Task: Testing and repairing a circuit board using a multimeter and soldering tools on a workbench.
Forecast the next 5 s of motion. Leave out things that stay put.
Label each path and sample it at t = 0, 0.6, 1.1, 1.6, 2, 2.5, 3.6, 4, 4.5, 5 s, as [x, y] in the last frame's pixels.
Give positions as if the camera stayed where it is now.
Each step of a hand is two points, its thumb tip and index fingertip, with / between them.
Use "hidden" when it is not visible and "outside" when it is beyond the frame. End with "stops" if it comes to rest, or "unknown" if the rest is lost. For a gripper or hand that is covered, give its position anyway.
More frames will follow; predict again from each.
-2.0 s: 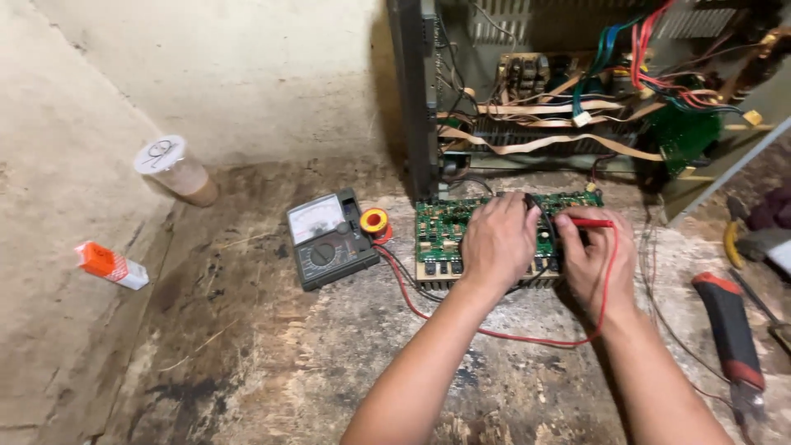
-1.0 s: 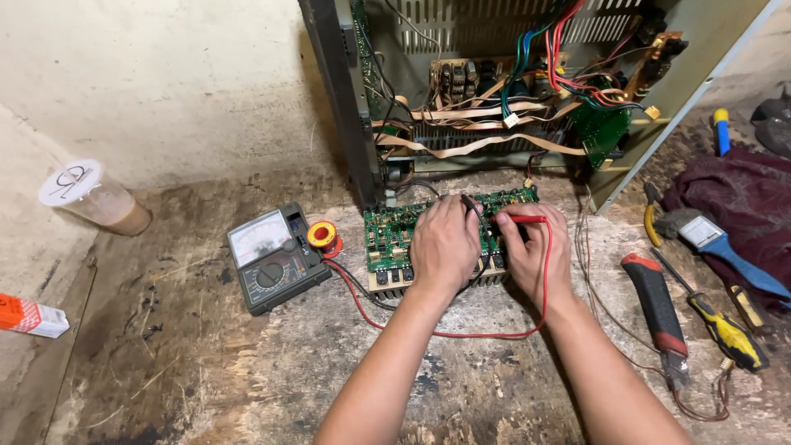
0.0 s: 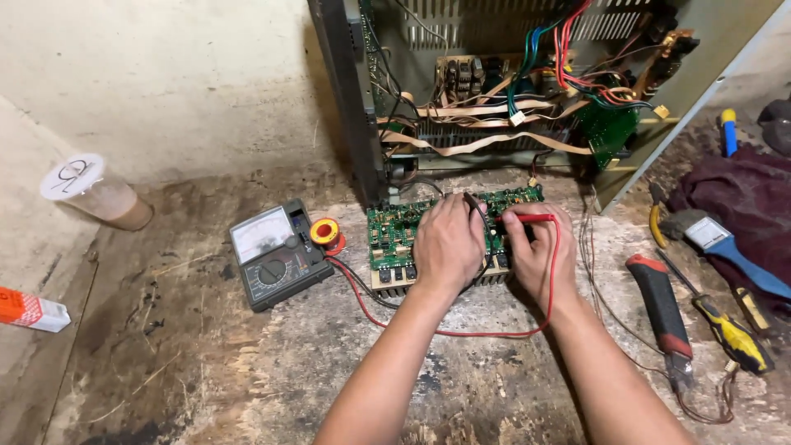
red multimeter probe: [529, 218] [524, 218] [532, 217] [528, 221] [535, 217] [517, 220] [506, 226] [507, 225] [510, 226] [520, 225]
black multimeter probe: [471, 203] [473, 202] [476, 201] [459, 201] [454, 203] [458, 199] [462, 201] [464, 202] [465, 203] [359, 281]
left hand: [476, 205]/[472, 210] [479, 207]/[470, 206] [481, 208]/[468, 202] [468, 200]/[467, 205] [468, 200]/[468, 203] [466, 197]/[467, 192] [467, 199]/[468, 196] [469, 203]/[470, 196] [470, 205]/[472, 198] [379, 262]/[378, 252]
right hand: [506, 216]/[507, 216] [504, 217]/[505, 217] [505, 217]/[506, 213] [503, 217]/[506, 216] [508, 217]/[510, 221] [504, 218]/[504, 204] [492, 224]/[490, 214] [492, 224]/[490, 214] [494, 223]/[492, 214] [512, 231]/[505, 223]

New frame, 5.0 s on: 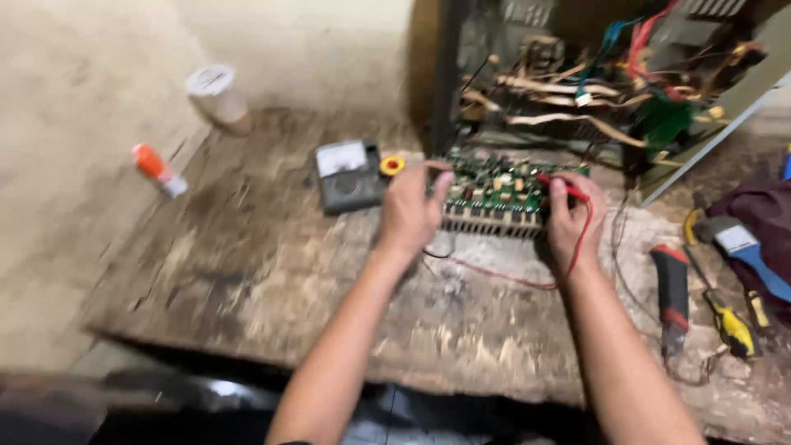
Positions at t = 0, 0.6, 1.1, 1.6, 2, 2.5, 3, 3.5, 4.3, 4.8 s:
red multimeter probe: [565, 188] [575, 233] [575, 233] [575, 233] [575, 233] [575, 233] [575, 233] [618, 158] [616, 202] [629, 210]
black multimeter probe: [430, 185] [377, 300] [377, 300] [377, 300] [377, 300] [377, 300] [377, 300] [392, 344] [516, 183] [520, 188]
left hand: [447, 176]/[447, 170] [368, 278]/[359, 262] [366, 275]/[350, 257] [369, 272]/[355, 257] [370, 270]/[355, 252] [371, 276]/[355, 263] [391, 309]/[402, 273] [383, 339]/[399, 328] [539, 177]/[537, 164] [538, 182]/[536, 174]
right hand: [558, 183]/[553, 177] [594, 312]/[602, 269] unknown

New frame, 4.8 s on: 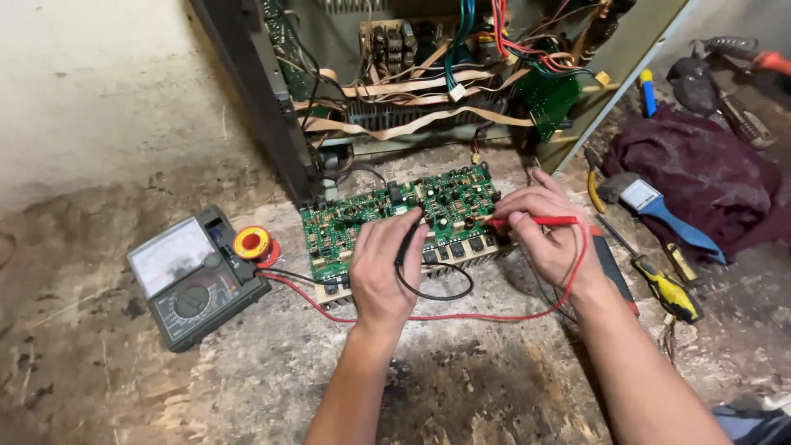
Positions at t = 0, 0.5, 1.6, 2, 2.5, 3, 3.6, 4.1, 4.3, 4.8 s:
red multimeter probe: [535, 221] [528, 218] [536, 213] [537, 214] [528, 228] [533, 259] [531, 263] [524, 271] [492, 260] [492, 260]
black multimeter probe: [409, 239] [419, 242] [423, 242] [423, 241] [424, 243] stops
orange and black utility knife: [613, 271] [613, 271] [613, 271] [613, 271] [613, 271] [613, 271] [613, 271] [613, 271] [597, 255] [725, 225]
left hand: [427, 230]/[422, 217] [436, 237]/[431, 223] [440, 234]/[434, 223] [440, 233]/[435, 221] [442, 232]/[436, 221] [439, 235]/[432, 224] [438, 232]/[433, 219] [442, 235]/[436, 223] stops
right hand: [512, 211]/[497, 214] [488, 215]/[494, 221] [501, 204]/[508, 221] [498, 214]/[505, 226] [496, 218]/[498, 223] [495, 235]/[489, 232] [494, 238]/[487, 234] [500, 258]/[495, 233] [588, 263]/[610, 230] [660, 190]/[643, 189]

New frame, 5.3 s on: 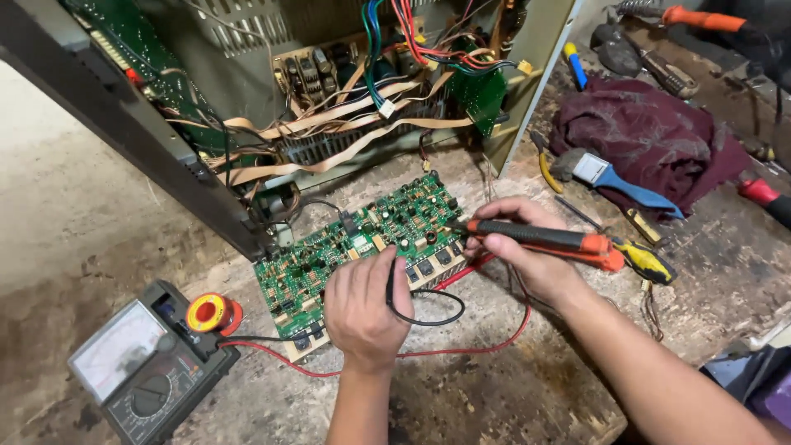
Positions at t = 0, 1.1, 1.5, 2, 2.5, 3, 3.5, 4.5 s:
orange and black utility knife: [541, 240] [539, 258] [539, 260] [540, 259] [539, 257] [542, 256] [532, 261] [610, 390]
left hand: [400, 256]/[392, 250] [404, 261]/[394, 250] [402, 261]/[394, 250] [402, 259]/[396, 249] [402, 259]/[396, 251] [401, 259]/[394, 249] [401, 257]/[394, 248] [414, 274]/[402, 258]
right hand: [486, 240]/[482, 216] [487, 239]/[472, 233] [487, 240]/[472, 233] [489, 242]/[471, 235] [488, 238]/[472, 231] [491, 237]/[475, 230] [479, 245]/[462, 238] [573, 371]/[576, 338]

